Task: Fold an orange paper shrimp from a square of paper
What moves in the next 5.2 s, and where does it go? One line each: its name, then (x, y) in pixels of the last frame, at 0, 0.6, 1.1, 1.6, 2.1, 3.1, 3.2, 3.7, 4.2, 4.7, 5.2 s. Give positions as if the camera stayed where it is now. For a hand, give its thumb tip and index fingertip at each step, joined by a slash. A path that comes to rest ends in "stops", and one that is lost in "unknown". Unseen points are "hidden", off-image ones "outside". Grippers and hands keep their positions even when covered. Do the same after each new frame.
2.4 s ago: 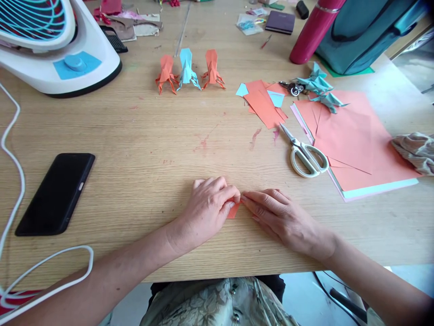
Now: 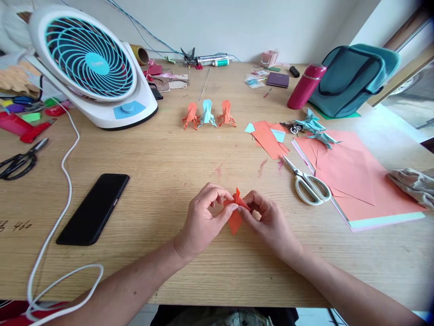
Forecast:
folded orange paper: (236, 212) (234, 212) (236, 211) (236, 212) (236, 212) (232, 213) (231, 214) (236, 206) (232, 204) (236, 221) (235, 227)
left hand: (232, 203)/(232, 205) (231, 200)/(231, 206) (232, 201)/(232, 201) (236, 205)/(234, 208) (240, 205)/(230, 211) (231, 191)/(223, 206) (230, 191)/(223, 205) (227, 198)/(230, 199) (230, 198)/(229, 198) (238, 206)/(234, 207) (239, 209)/(240, 212)
right hand: (235, 208)/(243, 215) (239, 210)/(244, 219) (239, 208)/(242, 216) (233, 210)/(240, 219) (233, 211)/(240, 221) (228, 218)/(238, 228) (228, 219)/(236, 228) (235, 212)/(234, 219) (236, 221)/(229, 190) (235, 210)/(238, 213) (238, 206)/(241, 208)

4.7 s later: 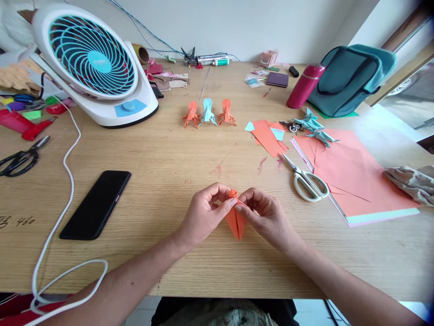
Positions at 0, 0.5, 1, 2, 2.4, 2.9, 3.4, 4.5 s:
folded orange paper: (236, 216) (234, 221) (226, 221) (225, 221) (230, 223) (234, 223) (236, 225) (234, 230)
left hand: (238, 200)/(234, 202) (239, 204)/(240, 207) (237, 202)/(241, 210) (234, 200)/(240, 206) (238, 201)/(235, 205) stops

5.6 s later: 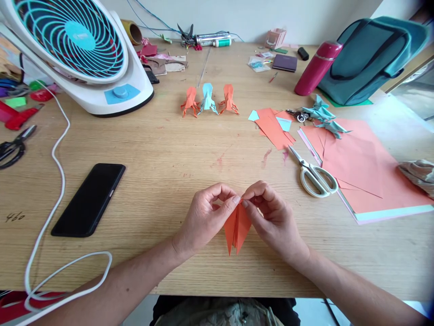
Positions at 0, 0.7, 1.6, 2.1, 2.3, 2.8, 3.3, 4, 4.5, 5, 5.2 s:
right hand: (244, 201)/(244, 204) (245, 201)/(245, 203) (234, 212)/(239, 219) (235, 205)/(240, 216) (233, 207)/(239, 218) (234, 210)/(239, 218) (234, 209)/(238, 220) (236, 208)/(238, 218) (235, 206)/(237, 213) (237, 203)/(238, 209) (238, 204)/(238, 207)

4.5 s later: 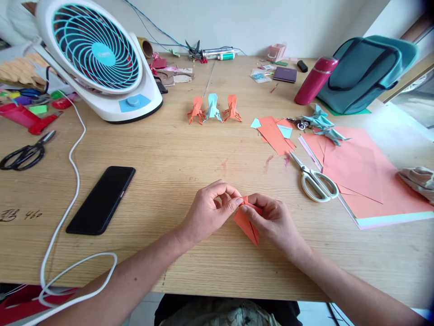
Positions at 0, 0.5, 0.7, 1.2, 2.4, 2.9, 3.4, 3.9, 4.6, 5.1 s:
folded orange paper: (247, 221) (246, 221) (246, 221) (246, 220) (250, 219) (247, 221) (242, 220) (240, 219) (241, 212) (238, 204)

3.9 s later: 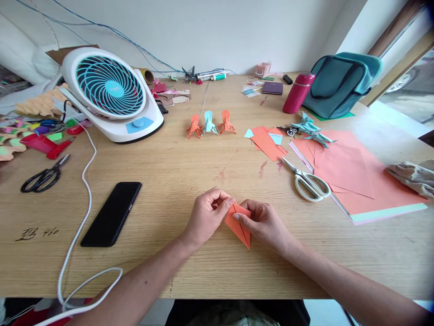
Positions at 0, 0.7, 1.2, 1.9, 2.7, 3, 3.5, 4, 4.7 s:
folded orange paper: (239, 222) (239, 215) (236, 208) (233, 204) (227, 196) (229, 195) (227, 194) (233, 204) (235, 207)
left hand: (234, 198)/(230, 209) (236, 200)/(232, 207) (236, 200)/(231, 208) (239, 202)/(231, 202) (231, 191)/(224, 198) (236, 196)/(228, 200) (232, 194)/(224, 199) (233, 192)/(229, 208) (233, 194)/(225, 213)
right hand: (234, 215)/(241, 222) (234, 210)/(243, 218) (231, 209)/(242, 216) (231, 213)/(238, 216) (231, 220)/(244, 227) (232, 217)/(243, 226) (237, 211)/(249, 224) (244, 206)/(238, 191) (243, 205)/(239, 199)

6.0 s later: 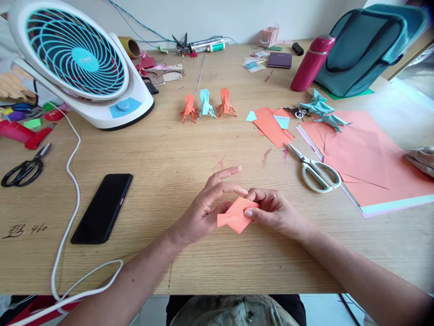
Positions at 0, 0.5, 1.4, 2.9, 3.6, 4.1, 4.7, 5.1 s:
folded orange paper: (238, 216) (236, 191) (235, 210) (235, 218) (237, 207) (232, 197) (238, 194) (231, 198)
left hand: (236, 205)/(245, 200) (235, 193)/(233, 191) (238, 200)/(233, 206) (235, 199)/(221, 211) (237, 195)/(227, 208) (228, 186)/(226, 195) (246, 206)/(234, 174) (242, 210)/(227, 170)
right hand: (244, 211)/(247, 213) (244, 195)/(250, 200) (230, 211)/(240, 216) (229, 217)/(241, 225) (230, 213)/(237, 219) (238, 212)/(230, 212) (242, 202)/(241, 199) (246, 202)/(244, 203)

